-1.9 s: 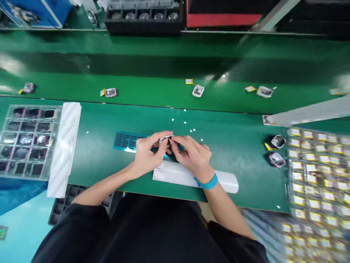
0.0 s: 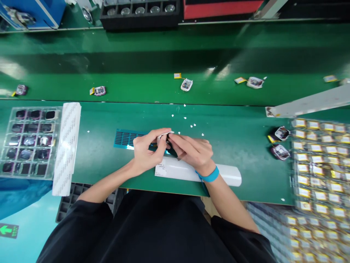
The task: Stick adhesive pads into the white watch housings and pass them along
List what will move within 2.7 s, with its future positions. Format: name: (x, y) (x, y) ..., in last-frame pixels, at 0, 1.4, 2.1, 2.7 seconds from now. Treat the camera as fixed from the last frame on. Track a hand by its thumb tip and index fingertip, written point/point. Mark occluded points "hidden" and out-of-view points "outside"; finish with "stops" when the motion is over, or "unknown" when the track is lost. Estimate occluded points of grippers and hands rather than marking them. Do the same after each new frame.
left hand: (165, 136)/(171, 132) (174, 135)/(172, 133) stops
right hand: (171, 142)/(166, 135) (176, 133)/(170, 131) (178, 131)/(172, 131) (184, 135)/(168, 130)

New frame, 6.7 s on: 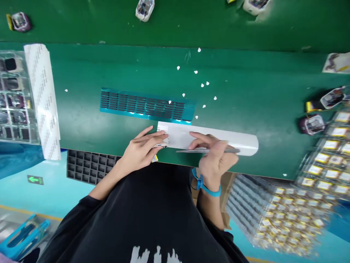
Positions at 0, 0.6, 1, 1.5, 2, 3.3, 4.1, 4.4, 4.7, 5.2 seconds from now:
white watch housing with battery: (160, 145) (160, 144) (159, 143) (168, 143) (173, 142) (181, 128) (150, 81) (152, 85) (155, 89) (158, 88)
metal tweezers: (208, 150) (197, 145) (196, 145) (219, 153) (220, 153) (229, 135) (183, 110) (178, 110) (179, 114) (185, 115)
left hand: (161, 146)/(168, 143) (160, 145)/(167, 140) (159, 144)/(168, 139) (172, 156)/(179, 142) (175, 157)/(182, 138) (180, 131)/(185, 128) (150, 81)/(144, 84) (153, 81)/(141, 88) (157, 83)/(145, 90) (161, 85)/(153, 90)
right hand: (213, 138)/(187, 133) (192, 138)/(182, 139) (194, 139)/(182, 140) (218, 144)/(196, 148) (216, 144)/(195, 146) (215, 124)/(202, 119) (177, 105)/(164, 98) (174, 109)/(163, 104) (175, 112)/(164, 107) (177, 113)/(160, 102)

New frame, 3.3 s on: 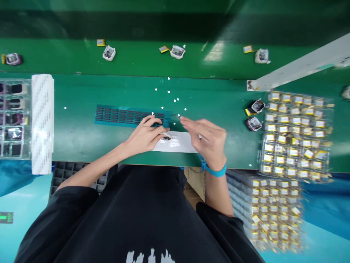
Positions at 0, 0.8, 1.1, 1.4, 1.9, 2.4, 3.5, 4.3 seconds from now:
white watch housing with battery: (166, 136) (131, 93) (129, 92) (130, 92) (134, 92) (134, 91) (90, 54) (90, 54)
white watch housing with battery: (109, 53) (109, 53) (109, 53) (109, 53) (109, 53) (109, 53) (78, 50) (95, 90)
white watch housing with battery: (177, 52) (177, 52) (177, 52) (177, 52) (177, 52) (177, 52) (177, 52) (135, 37)
metal tweezers: (196, 133) (160, 116) (157, 117) (159, 120) (162, 120) (161, 120) (161, 116) (168, 105)
left hand: (164, 135)/(168, 134) (137, 99)/(132, 100) (138, 98)/(130, 103) (141, 99)/(133, 105) (145, 101)/(139, 105) (144, 99)/(138, 101) (88, 54)/(80, 46) (147, 53)/(146, 49)
right hand: (186, 126)/(176, 123) (156, 114)/(146, 108) (156, 117)/(146, 113) (156, 119)/(147, 115) (157, 119)/(143, 111) (156, 117)/(146, 111) (158, 114)/(144, 108) (173, 107)/(160, 103)

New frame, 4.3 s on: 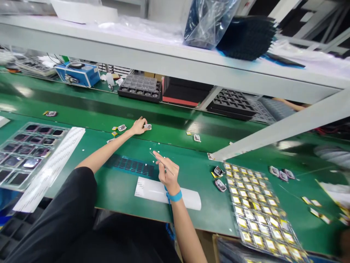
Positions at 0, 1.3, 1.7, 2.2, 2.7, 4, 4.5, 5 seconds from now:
white watch housing with battery: (147, 127) (141, 158) (143, 157) (142, 160) (142, 157) (147, 159) (140, 191) (139, 189)
metal tweezers: (159, 161) (152, 167) (156, 163) (155, 167) (153, 167) (161, 160) (178, 187) (163, 198)
left hand: (150, 128)/(150, 126) (145, 161)/(150, 160) (149, 160)/(149, 159) (148, 161)/(148, 161) (148, 160)/(145, 157) (149, 165)/(147, 160) (138, 196)/(142, 196) (139, 194)/(143, 192)
right hand: (162, 162)/(154, 158) (150, 164)/(147, 163) (152, 160)/(149, 158) (152, 162)/(147, 160) (153, 162)/(147, 158) (147, 159)/(147, 162) (181, 175)/(166, 185) (158, 194)/(152, 196)

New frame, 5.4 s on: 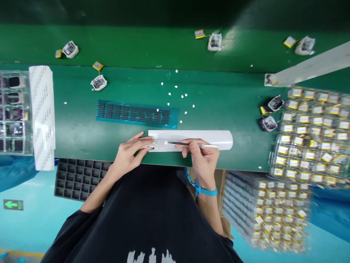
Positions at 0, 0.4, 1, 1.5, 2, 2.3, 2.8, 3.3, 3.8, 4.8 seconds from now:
white watch housing with battery: (148, 147) (156, 148) (159, 150) (158, 153) (166, 123) (165, 121) (165, 120) (137, 72) (140, 86) (135, 90)
metal tweezers: (192, 145) (188, 141) (191, 143) (192, 149) (194, 117) (190, 114) (186, 117) (206, 84) (168, 113) (161, 124)
left hand: (150, 146)/(155, 143) (163, 155)/(165, 139) (164, 157)/(167, 140) (162, 153)/(167, 146) (163, 122)/(169, 121) (160, 121)/(166, 120) (161, 118)/(166, 120) (138, 77)/(140, 80) (139, 86)/(139, 92) (141, 93)/(136, 95)
right hand: (191, 140)/(181, 143) (184, 133)/(169, 140) (185, 135)/(170, 142) (181, 143)/(167, 147) (184, 116)/(176, 113) (181, 113)/(174, 114) (179, 114)/(170, 110) (193, 83)/(185, 62) (160, 111)/(149, 100) (150, 115)/(143, 113)

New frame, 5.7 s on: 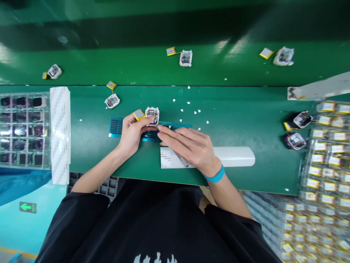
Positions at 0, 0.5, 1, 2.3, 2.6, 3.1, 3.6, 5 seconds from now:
white watch housing with battery: (152, 116) (155, 116) (155, 119) (111, 71) stops
white watch housing with battery: (186, 58) (186, 58) (186, 58) (177, 84) (182, 146) (165, 147) (165, 139) (174, 135)
metal tweezers: (174, 148) (176, 146) (180, 145) (196, 134) (192, 124) (184, 127) stops
left hand: (155, 117)/(151, 118) (160, 116)/(153, 121) (160, 117)/(154, 122) (182, 64)/(166, 75) (179, 124)/(172, 111) (174, 129)/(172, 119) (174, 126)/(171, 120) (180, 124)/(171, 117)
right hand: (164, 140)/(153, 137) (165, 138)/(155, 134) (168, 138)/(159, 132) (192, 126)/(173, 123) (181, 124)/(181, 117) (175, 126)/(172, 121) (175, 125)/(168, 122) (188, 120)/(173, 117)

